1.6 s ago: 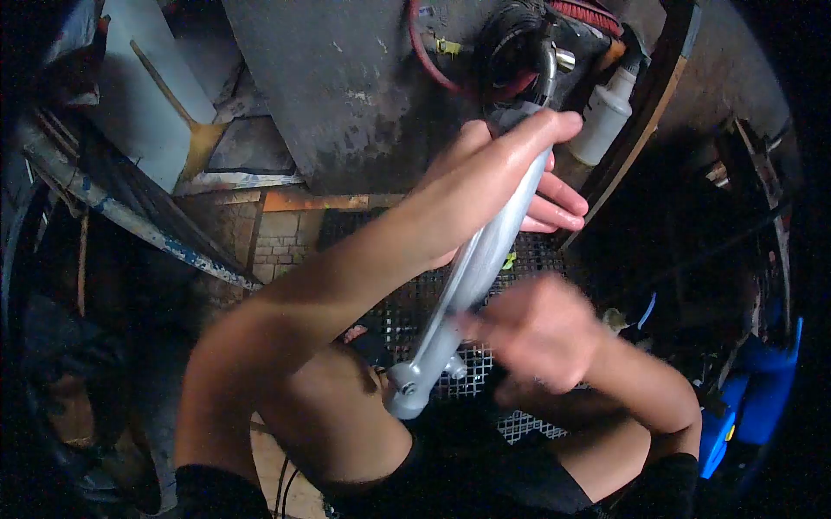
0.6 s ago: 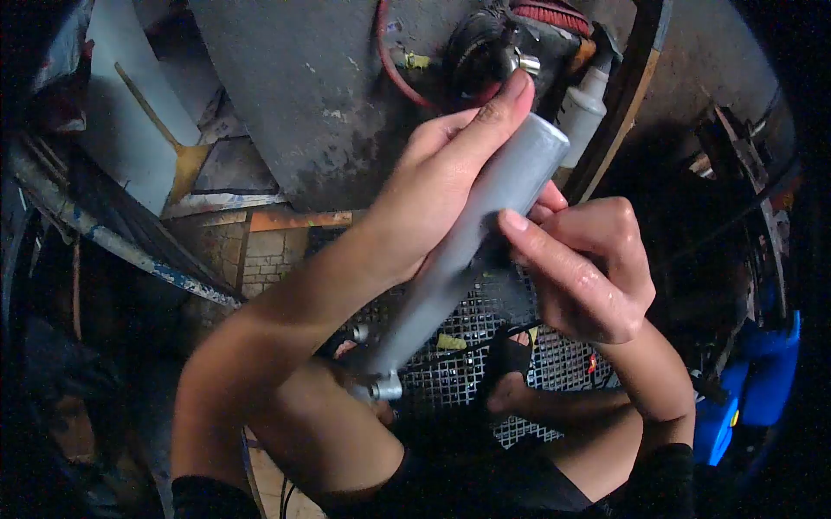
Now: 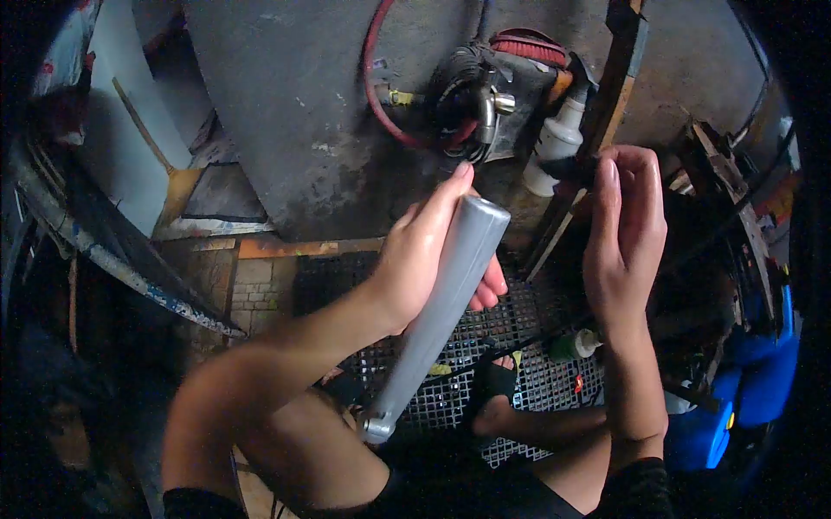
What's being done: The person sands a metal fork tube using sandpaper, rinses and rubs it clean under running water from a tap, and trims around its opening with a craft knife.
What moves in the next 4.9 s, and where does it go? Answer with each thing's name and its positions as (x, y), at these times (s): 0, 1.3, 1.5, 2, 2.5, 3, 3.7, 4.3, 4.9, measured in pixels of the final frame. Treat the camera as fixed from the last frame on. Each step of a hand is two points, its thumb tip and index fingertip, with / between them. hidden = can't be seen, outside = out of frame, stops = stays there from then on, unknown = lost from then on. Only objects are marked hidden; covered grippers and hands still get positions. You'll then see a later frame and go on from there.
silver fork tube with two round bosses: (435, 315) (450, 335) (460, 340) (448, 355) (433, 342) (454, 345) (454, 325) (428, 305) (385, 266)
folded black and yellow sandpaper: (571, 170) (600, 201) (560, 250) (543, 301) (575, 234) (543, 263) (542, 263) (552, 266) (455, 335)
left hand: (455, 160)/(487, 236) (481, 182)/(504, 243) (499, 185)/(520, 269) (494, 195)/(528, 270) (481, 197)/(516, 272) (519, 206)/(506, 260) (472, 156)/(495, 214) (467, 169)/(481, 230) (324, 77)/(390, 154)
right hand: (602, 164)/(600, 160) (614, 238)/(630, 222) (550, 264)/(566, 239) (523, 320)/(553, 306) (559, 229)/(598, 245) (521, 294)/(563, 293) (531, 268)/(574, 275) (532, 277)/(562, 281) (464, 324)/(450, 329)

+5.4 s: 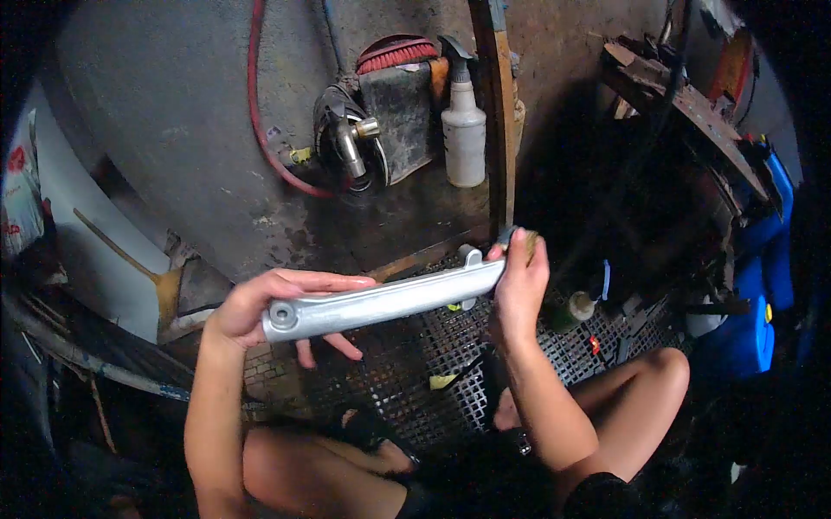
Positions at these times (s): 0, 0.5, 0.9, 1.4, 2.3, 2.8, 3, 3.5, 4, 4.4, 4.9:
silver fork tube with two round bosses: (387, 301) (412, 269) (448, 255) (462, 246) (453, 229) (426, 228) (425, 242) (408, 223) (410, 242) (416, 220) (422, 220)
folded black and yellow sandpaper: (517, 239) (547, 222) (406, 315) (392, 344) (507, 244) (463, 227) (526, 147) (435, 260) (439, 259) (417, 345) (401, 309)
left hand: (296, 277)/(365, 283) (342, 277)/(363, 293) (348, 265)/(396, 286) (324, 313)/(371, 278) (301, 328)/(347, 268) (295, 297)/(357, 276) (301, 309)/(358, 285) (286, 302)/(326, 264) (334, 333)/(340, 269) (295, 360)/(312, 268) (295, 354)/(315, 264)
right hand: (521, 229)/(507, 238) (546, 224)/(542, 226) (395, 326)/(410, 319) (382, 354)/(402, 354) (502, 237)/(496, 267) (449, 225)/(449, 262) (531, 133)/(516, 164) (440, 240)/(432, 279) (441, 243)/(436, 293) (418, 327)/(409, 359) (391, 304)/(415, 343)

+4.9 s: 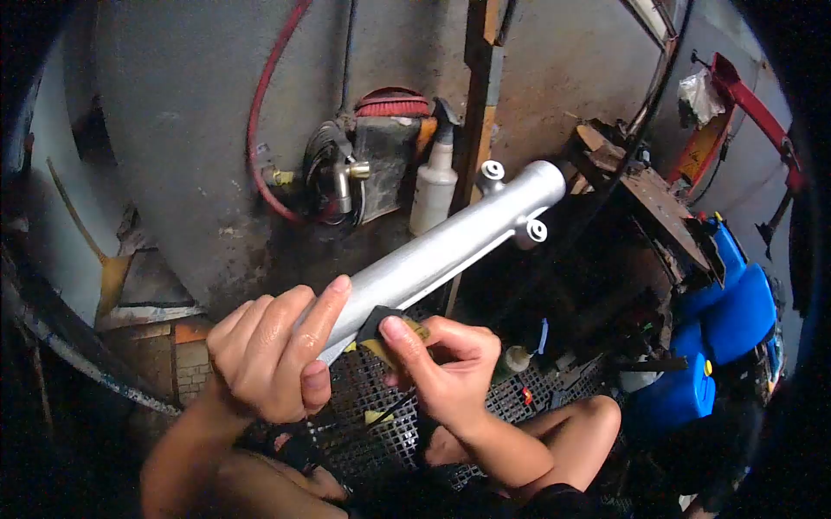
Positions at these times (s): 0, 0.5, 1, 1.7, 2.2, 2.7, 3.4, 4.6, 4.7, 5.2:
silver fork tube with two round bosses: (431, 262) (432, 280) (420, 270) (303, 244) (251, 250) (320, 270) (287, 260) (305, 211) (327, 218) (341, 220)
folded black and yellow sandpaper: (388, 331) (496, 285) (521, 263) (418, 258) (283, 253) (315, 234) (323, 269) (374, 261) (383, 223) (372, 211)
left hand: (315, 354)/(334, 282) (289, 362)/(312, 282) (282, 355)/(304, 280) (133, 228)/(187, 210) (173, 196)/(243, 218) (265, 191)/(321, 210) (227, 170)/(291, 210) (250, 157)/(307, 177) (286, 170)/(328, 184) (301, 178)/(337, 187)
right hand: (383, 325)/(395, 361) (507, 287)/(496, 293) (514, 272)/(525, 257) (421, 279)/(411, 256) (292, 260)/(307, 253) (320, 229)/(347, 231) (324, 280)/(361, 276) (368, 270)/(403, 276) (374, 228)/(409, 248) (368, 206)/(396, 238)

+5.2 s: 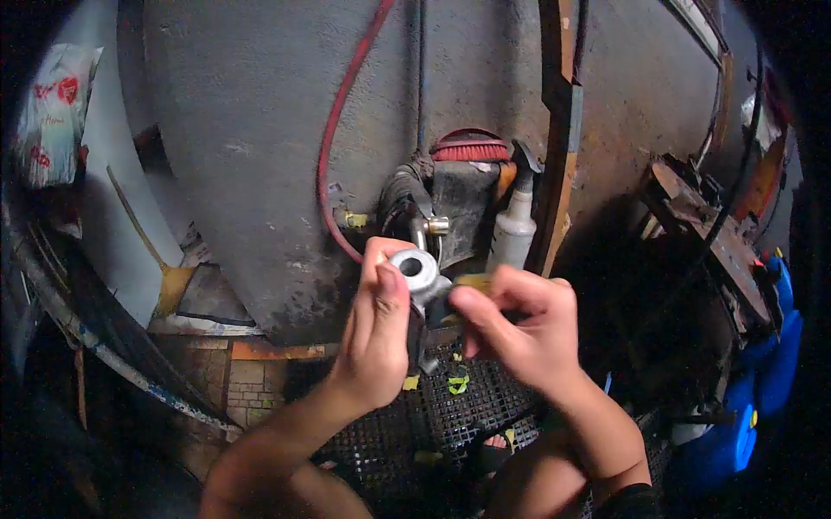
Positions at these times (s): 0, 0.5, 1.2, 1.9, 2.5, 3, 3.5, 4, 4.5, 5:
silver fork tube with two round bosses: (421, 309) (413, 290) (366, 325) (396, 343) (356, 336) (358, 334) (361, 353) (410, 362) (414, 353) (442, 359)
folded black and yellow sandpaper: (454, 297) (422, 310) (481, 276) (403, 334) (405, 381) (418, 371) hidden hidden hidden hidden
silver fork tube with triangular brackets: hidden hidden hidden hidden hidden hidden hidden hidden outside (583, 489)
left hand: (378, 267)/(417, 264) (360, 239)/(412, 244) (292, 221)/(319, 245) (339, 233)/(375, 265) (279, 225)/(310, 252) (260, 232)/(289, 256) (383, 298)/(371, 274) (432, 315)/(419, 302) (432, 313)/(421, 287) (470, 361)/(455, 332)
right hand: (452, 295)/(477, 326) (431, 309)/(458, 339) (477, 280)/(481, 286) (394, 345)/(426, 334) (402, 395)/(418, 383) (420, 377)/(441, 378) (618, 390)/(619, 380) outside (617, 517)/outside outside

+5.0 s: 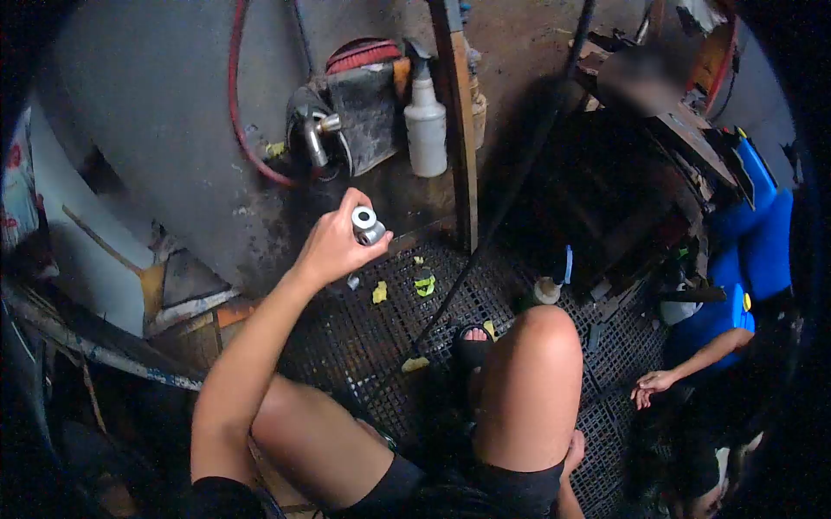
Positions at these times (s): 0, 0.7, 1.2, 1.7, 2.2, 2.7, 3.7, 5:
silver fork tube with two round bosses: (361, 240) (314, 246) (323, 262) (338, 286) (356, 336) (366, 304) (371, 324) (365, 349)
silver fork tube with triangular brackets: (552, 363) (420, 297) (397, 309) stops
green spray bottle with blue trigger: (545, 293) (545, 293) (545, 293) (545, 293) (480, 277) (446, 312) (509, 310) (511, 282)
small yellow sponge: (414, 363) (414, 363) (414, 363) (414, 363) (414, 363) (414, 363) (414, 363) (414, 335)
left hand: (389, 236)/(366, 211) (325, 252)/(314, 217) (335, 289)/(335, 260) (343, 298)/(337, 277) (333, 357)/(324, 342) (348, 327)/(343, 313) (343, 333)/(342, 336) (336, 366)/(324, 366)
right hand: (560, 436)/(570, 433) (434, 318)/(438, 307) (398, 320)/(387, 311) (552, 325)/(574, 310) (471, 282)/(469, 274) (422, 334)/(410, 322) (492, 322)/(491, 309) (429, 344)/(423, 333)

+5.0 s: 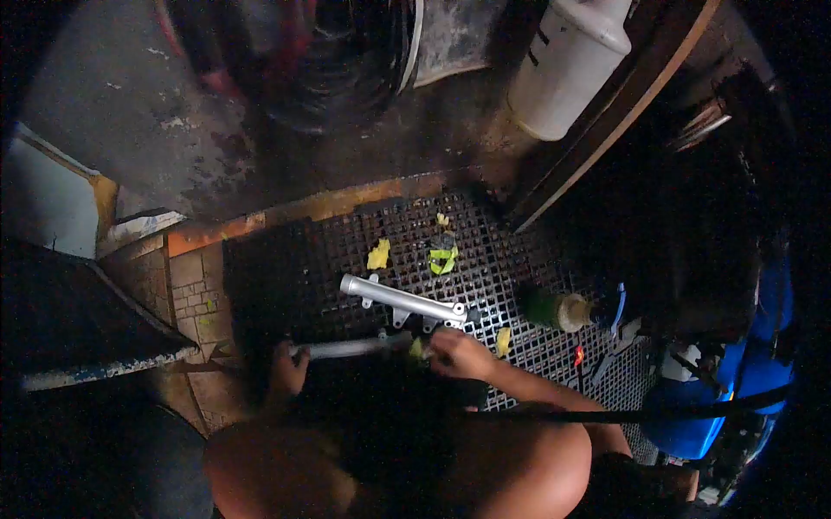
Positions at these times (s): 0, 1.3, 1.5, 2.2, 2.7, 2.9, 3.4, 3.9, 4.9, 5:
silver fork tube with two round bosses: (348, 348) (399, 340) stops
silver fork tube with triangular brackets: (404, 301) (424, 306) (408, 308) (414, 313) (422, 313) (424, 314) (426, 318) (422, 315) (409, 298) (418, 295)
small yellow sponge: (419, 348) (433, 305) (435, 298) (444, 277) (437, 324) (441, 317) (451, 302) (446, 293) (434, 273) (407, 284)
left hand: (306, 350)/(291, 342) (413, 280)/(402, 280) (379, 285)/(360, 287) (381, 302)/(378, 321) (380, 312)/(385, 329) (382, 314)/(390, 332) (386, 320)/(399, 335) (370, 315)/(381, 326) (400, 314)/(385, 288) (405, 313)/(390, 285)
right hand: (436, 364)/(432, 348) (427, 296)/(425, 295) (433, 293)/(434, 296) (448, 291)/(449, 269) (442, 317)/(438, 305) (420, 326)/(421, 315) (439, 318)/(436, 306) (494, 302)/(494, 297) (443, 280)/(442, 276) (409, 288)/(410, 278)

